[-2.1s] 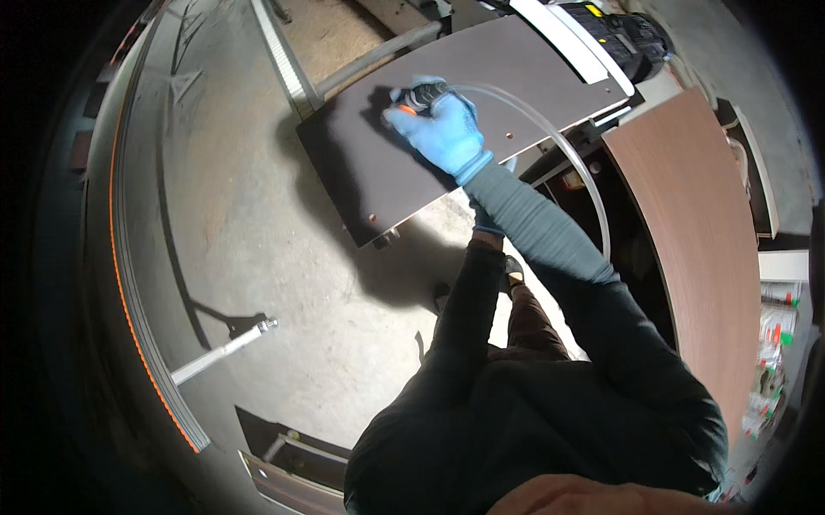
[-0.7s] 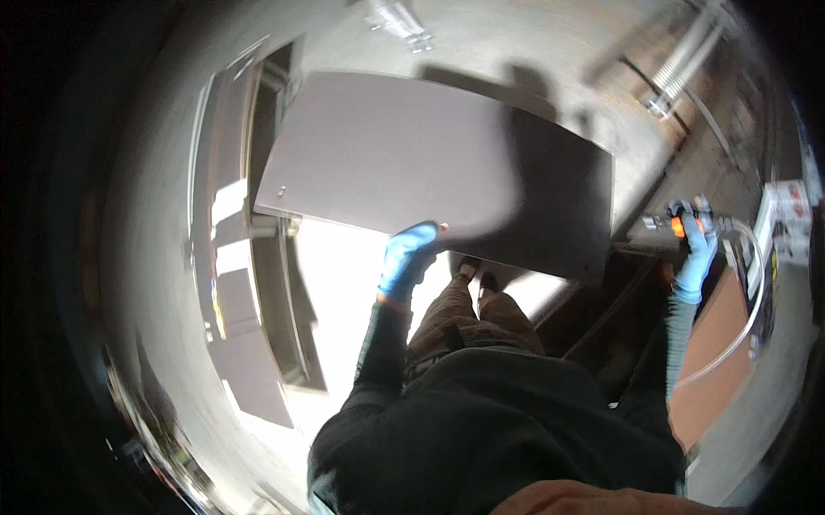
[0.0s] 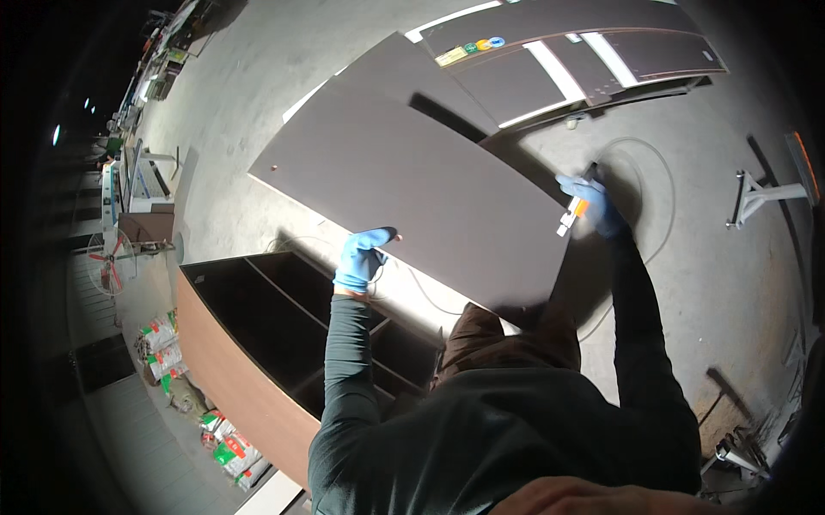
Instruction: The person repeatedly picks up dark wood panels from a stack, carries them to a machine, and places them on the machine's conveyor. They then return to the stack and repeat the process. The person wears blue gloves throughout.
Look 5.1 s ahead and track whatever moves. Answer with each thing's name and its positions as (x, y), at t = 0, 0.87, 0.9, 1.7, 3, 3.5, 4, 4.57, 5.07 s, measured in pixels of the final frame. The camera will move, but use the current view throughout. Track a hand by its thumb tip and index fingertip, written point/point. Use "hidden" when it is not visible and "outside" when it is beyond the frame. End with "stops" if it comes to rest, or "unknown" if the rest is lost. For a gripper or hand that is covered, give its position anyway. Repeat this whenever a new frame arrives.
air blow gun with orange trigger and hose: (576, 210) (415, 181) (412, 184) (451, 176) (447, 172) (565, 322) (616, 437) (669, 500) (682, 501)
wide dark wood panel with drilled holes: (406, 200) (316, 152) (316, 151) (331, 156) (331, 141) stops
left hand: (382, 234)/(393, 231) (288, 167)/(293, 162) (289, 164)/(294, 159) (310, 163)/(311, 166) (415, 161)/(419, 156) (594, 269)/(604, 264) (683, 331)/(682, 332) (687, 490)/(685, 482) (699, 475)/(690, 479)
right hand: (575, 189)/(562, 180) (421, 173)/(420, 170) (417, 177)/(416, 174) (448, 178)/(448, 174) (428, 171)/(442, 163) (554, 321)/(548, 328) (614, 442)/(613, 435) (667, 501)/(672, 494) (685, 499)/(682, 497)

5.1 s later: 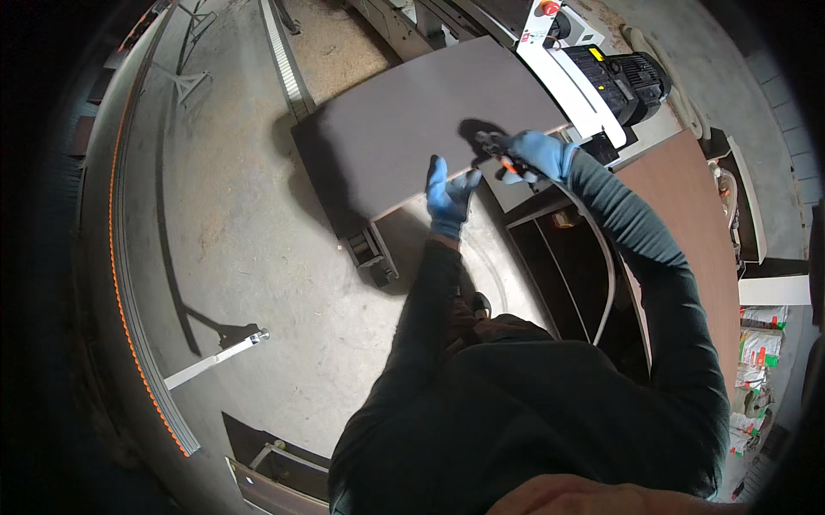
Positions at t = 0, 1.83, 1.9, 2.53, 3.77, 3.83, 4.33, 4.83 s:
air blow gun with orange trigger and hose: (505, 156) (393, 439) (380, 454) (293, 482) (266, 461) stops
wide plain dark wood panel: (425, 125) outside outside outside (266, 483) (265, 482) (259, 483) (254, 481)
left hand: (434, 161)/(450, 151) (405, 505)/(412, 506) (396, 511)/(403, 510) (316, 513)/(314, 511) (270, 465)/(274, 467) (269, 465)/(272, 466) (263, 467)/(259, 465) (259, 468)/(255, 467)
right hand: (498, 163)/(500, 164) (407, 445)/(407, 437) (386, 459)/(383, 452) (298, 487)/(300, 482) (269, 467)/(272, 463) (269, 464)/(272, 461) (273, 457)/(274, 455) (272, 464)/(276, 459)

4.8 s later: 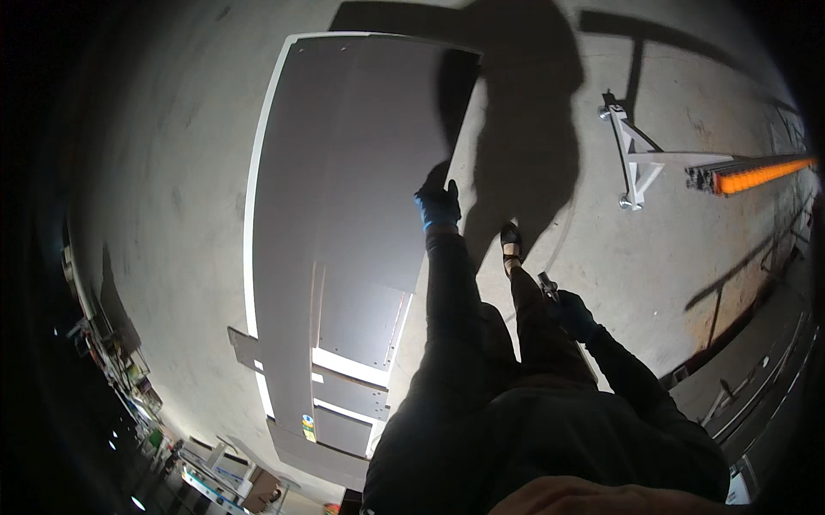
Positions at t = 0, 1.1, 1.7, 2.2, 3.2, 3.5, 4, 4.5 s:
air blow gun with orange trigger and hose: (550, 291) (607, 459) (643, 471) (643, 479) (661, 484) (694, 469) (707, 441) (658, 493)
long narrow dark wood panel: hidden (768, 384) (768, 384) (768, 384) (768, 384) (722, 390) (702, 418) (682, 432)
left hand: (452, 181)/(447, 164) (640, 407)/(637, 406) (658, 417)/(663, 415) (683, 467)/(680, 463) (720, 432)/(714, 422) (718, 428)/(717, 418) (695, 451)/(695, 447) (679, 458)/(680, 457)
right hand: (544, 309)/(546, 309) (607, 462)/(609, 450) (649, 474)/(647, 464) (646, 480)/(647, 473) (665, 485)/(659, 481) (698, 466)/(692, 467) (704, 446)/(699, 446) (659, 491)/(654, 492)

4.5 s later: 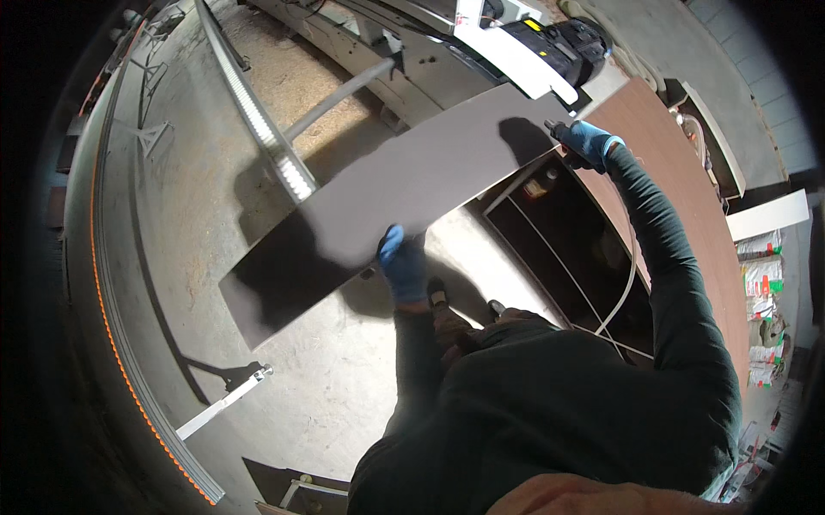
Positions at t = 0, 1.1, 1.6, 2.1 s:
air blow gun with orange trigger and hose: (565, 135) (567, 368) (475, 489) outside
long narrow dark wood panel: (393, 197) (433, 450) (454, 511) outside
left hand: (405, 228)/(404, 218) (477, 479)/(485, 483) outside outside
right hand: (555, 141)/(563, 151) (566, 374)/(561, 374) (483, 497)/(482, 481) outside/(431, 512)

